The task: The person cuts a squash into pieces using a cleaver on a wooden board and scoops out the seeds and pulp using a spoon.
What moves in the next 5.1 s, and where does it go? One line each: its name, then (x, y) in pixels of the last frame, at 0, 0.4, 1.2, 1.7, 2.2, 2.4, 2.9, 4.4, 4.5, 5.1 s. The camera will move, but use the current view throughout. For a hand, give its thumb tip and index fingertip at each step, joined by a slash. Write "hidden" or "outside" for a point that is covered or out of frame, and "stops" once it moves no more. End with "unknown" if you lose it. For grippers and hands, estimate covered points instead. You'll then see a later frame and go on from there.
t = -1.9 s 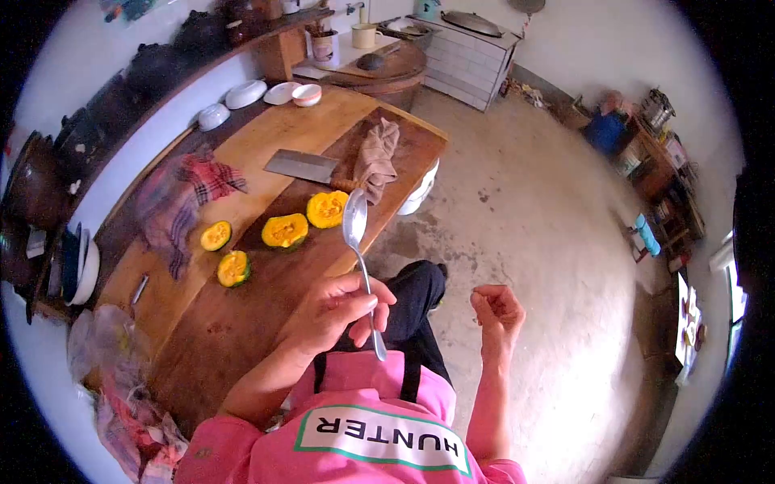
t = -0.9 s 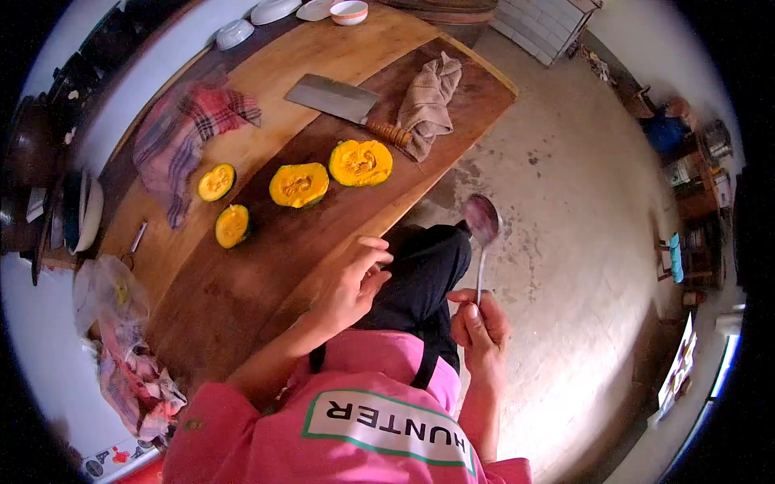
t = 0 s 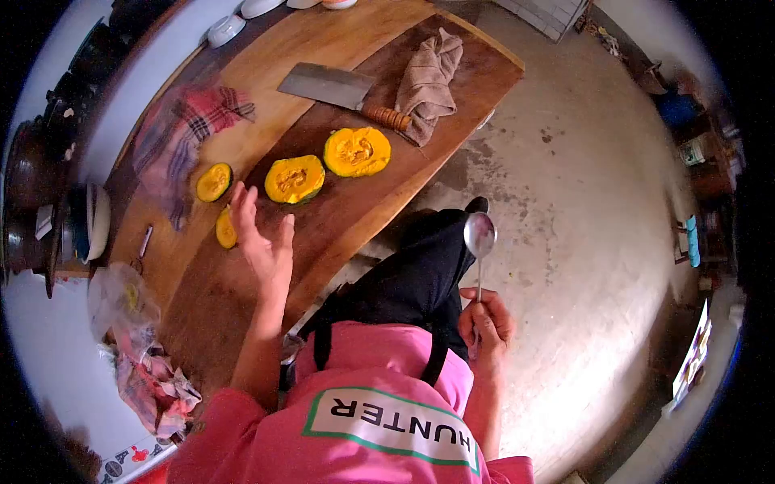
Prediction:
metal spoon: (480, 266) (444, 266) (424, 257) (422, 264) (425, 264) (419, 262) (403, 272) (435, 317) (424, 332) (426, 286)
large squash half: (294, 179) (294, 179) (291, 196) (358, 236) (401, 278) (404, 279) (398, 280) (403, 322) (397, 328) (388, 296)
left hand: (289, 218)/(259, 190) (305, 206)/(271, 162) (271, 236)/(270, 147) (376, 308)/(316, 141) (425, 347)/(360, 176) (435, 342)/(361, 182) (422, 341)/(377, 195) (408, 316)/(446, 299) (401, 302)/(446, 309) (380, 232)/(426, 269)
right hand: (480, 304)/(467, 290) (450, 301)/(443, 277) (408, 285)/(410, 238) (432, 278)/(430, 261) (438, 287)/(442, 263) (429, 292)/(439, 266) (417, 314)/(433, 273) (441, 334)/(440, 315) (441, 339)/(439, 323) (448, 307)/(459, 293)

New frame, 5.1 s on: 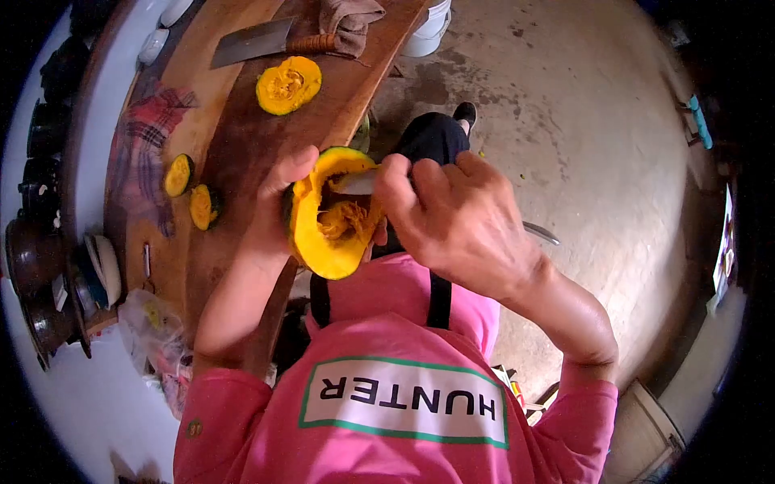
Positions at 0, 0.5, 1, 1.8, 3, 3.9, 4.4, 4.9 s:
metal spoon: (366, 184) (345, 194) (332, 195) (325, 190) (353, 271) (419, 33) outside (367, 38)
large squash half: (333, 212) (325, 209) (300, 213) (299, 197) (285, 200) (264, 164) (271, 165) (271, 159)
clump of squash seeds and pulp: (343, 221) (345, 218) (323, 217) (322, 204) (295, 207) outside outside outside
left hand: (293, 140)/(369, 167) (326, 157)/(351, 167) (313, 173)/(329, 177) (313, 156)/(318, 165) (269, 187)/(303, 157) (231, 145)/(277, 132) (234, 148)/(284, 129) (233, 143)/(283, 127)
right hand: (408, 204)/(411, 180) (382, 211)/(373, 189) (340, 211)/(341, 204) (329, 205)/(334, 205) (301, 225)/(301, 246) (394, 11)/(395, 15) outside (370, 39)/(356, 53)

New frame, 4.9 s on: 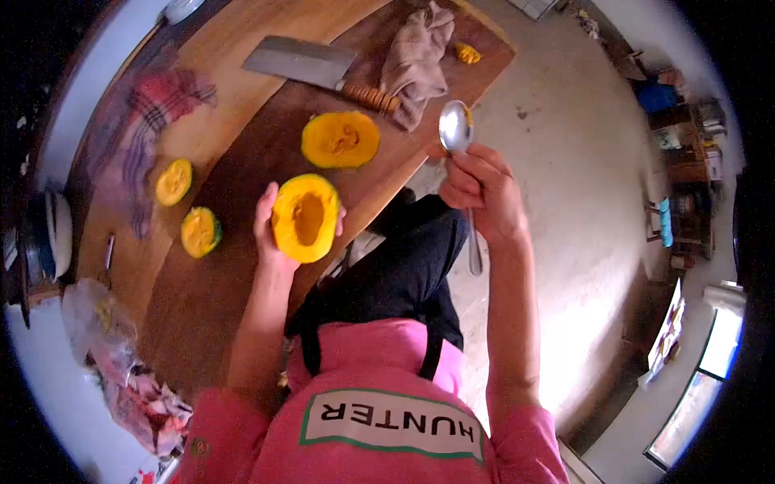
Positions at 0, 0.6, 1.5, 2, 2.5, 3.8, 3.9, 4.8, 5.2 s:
metal spoon: (459, 148) (457, 271) (380, 291) (372, 296) (387, 306) (455, 260) (447, 262) (465, 269) (462, 266)
large squash half: (305, 218) (336, 269) (374, 284) (375, 295) (367, 254) (321, 264) (321, 261) (236, 130) (217, 139)
left hand: (265, 183)/(327, 187) (257, 221)/(367, 214) (366, 296)/(365, 217) (353, 281)/(389, 233) (315, 193)/(389, 214) (278, 192)/(378, 232) (282, 189)/(377, 231) (229, 100)/(222, 105) (314, 161)/(291, 104)
right hand: (462, 151)/(442, 156) (459, 280)/(441, 281) (390, 322)/(401, 306) (394, 332)/(395, 306) (397, 321)/(401, 317) (449, 272)/(452, 286) (441, 275)/(444, 290) (464, 273)/(450, 279) (461, 271)/(448, 277)

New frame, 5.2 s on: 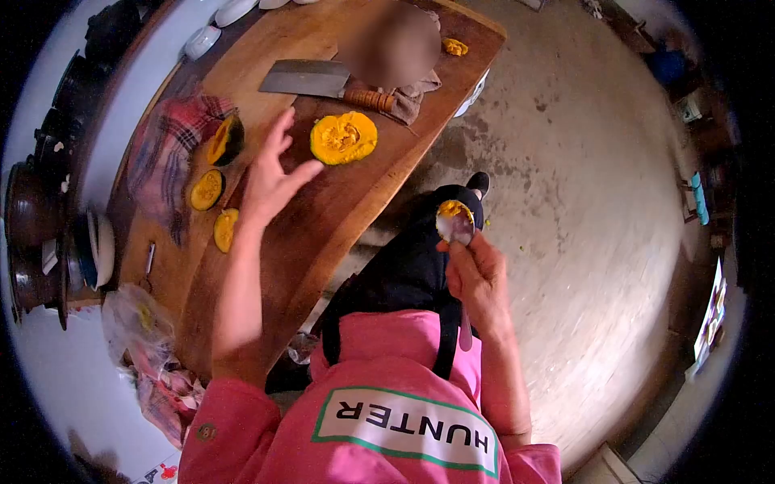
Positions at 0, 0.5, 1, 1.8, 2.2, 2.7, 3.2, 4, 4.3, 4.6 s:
metal spoon: (457, 238) (454, 254) (459, 256) (428, 241) (424, 240) (417, 241) (420, 247) (412, 267) (410, 261) hidden
large squash half: (344, 138) (347, 136) (339, 125) (355, 213) (363, 233) (368, 242) (385, 255) (393, 272) (398, 270) (390, 270)
left hand: (313, 157)/(290, 113) (349, 162)/(330, 116) (328, 133)/(325, 112) (276, 206)/(343, 145) (306, 253)/(335, 151) (354, 284)/(315, 169) (375, 275)/(348, 185) (402, 274)/(397, 211) (410, 248)/(416, 222) (411, 235)/(410, 235)
right hand: (454, 243)/(445, 251) (451, 259)/(441, 267) (454, 265)/(443, 273) (423, 265)/(440, 267) (424, 265)/(437, 272) (415, 268)/(430, 273) (422, 284)/(440, 277) (437, 298)/(443, 285) (434, 294)/(440, 284) (422, 293)/(424, 279)

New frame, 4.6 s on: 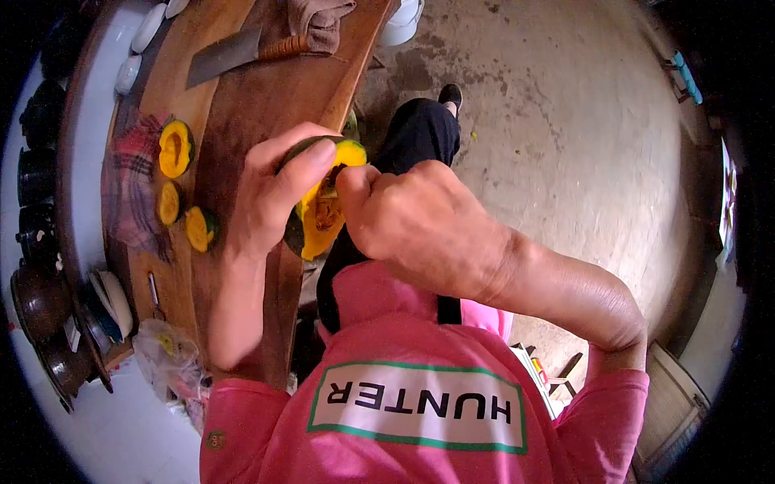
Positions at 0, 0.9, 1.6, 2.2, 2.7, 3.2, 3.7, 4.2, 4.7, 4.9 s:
metal spoon: hidden hidden (372, 119) (361, 143) (350, 146) (352, 158) (360, 170) hidden hidden hidden
large squash half: (321, 197) (336, 226) (341, 132) (337, 162) (340, 166) (343, 174) (349, 185) (366, 211) (353, 175) (352, 195)
clump of squash seeds and pulp: hidden hidden (360, 145) (344, 173) (342, 178) (342, 186) (350, 199) (368, 218) (359, 186) (354, 203)
left hand: (326, 147)/(338, 151) (362, 163)/(369, 192) (297, 158)/(331, 96) (290, 148)/(320, 124) (295, 139)/(329, 124) (319, 130)/(349, 132) (346, 128)/(370, 149) (380, 152)/(390, 181) (338, 156)/(350, 128) (345, 168)/(367, 156)
right hand: (375, 214)/(372, 196) (381, 226)/(382, 213) (400, 160)/(400, 130) (387, 183)/(389, 161) (386, 186)/(385, 166) (386, 193)/(385, 178) (394, 205)/(393, 196) (403, 216)/(399, 206) (382, 195)/(389, 188) (383, 210)/(389, 200)

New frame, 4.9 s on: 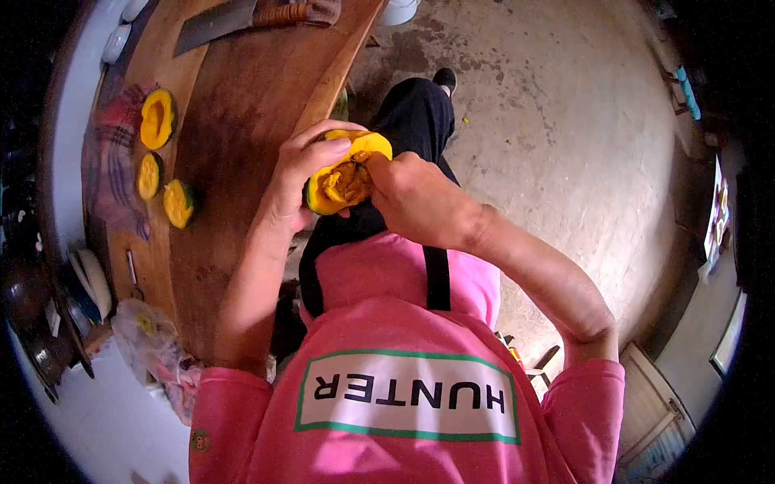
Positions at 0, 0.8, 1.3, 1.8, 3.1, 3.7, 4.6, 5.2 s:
metal spoon: hidden (446, 228) (455, 80) outside outside outside (394, 135) (360, 140)
large squash half: (345, 173) (357, 182) (285, 89) (287, 80) (285, 73) (300, 75) (293, 61) (286, 100)
clump of squash seeds and pulp: (345, 181) (365, 188) (394, 23) outside outside stops
left hand: (341, 143)/(364, 132) (363, 135)/(381, 169) (254, 57)/(304, 62) (253, 62)/(304, 58) (254, 53)/(312, 50) (256, 51)/(304, 53) (221, 71)/(278, 30) (262, 125)/(274, 32)
right hand: (377, 191)/(383, 181) (387, 209)/(382, 218) (405, 42)/(398, 56) outside outside outside (380, 111)/(365, 153) (344, 137)/(329, 178)

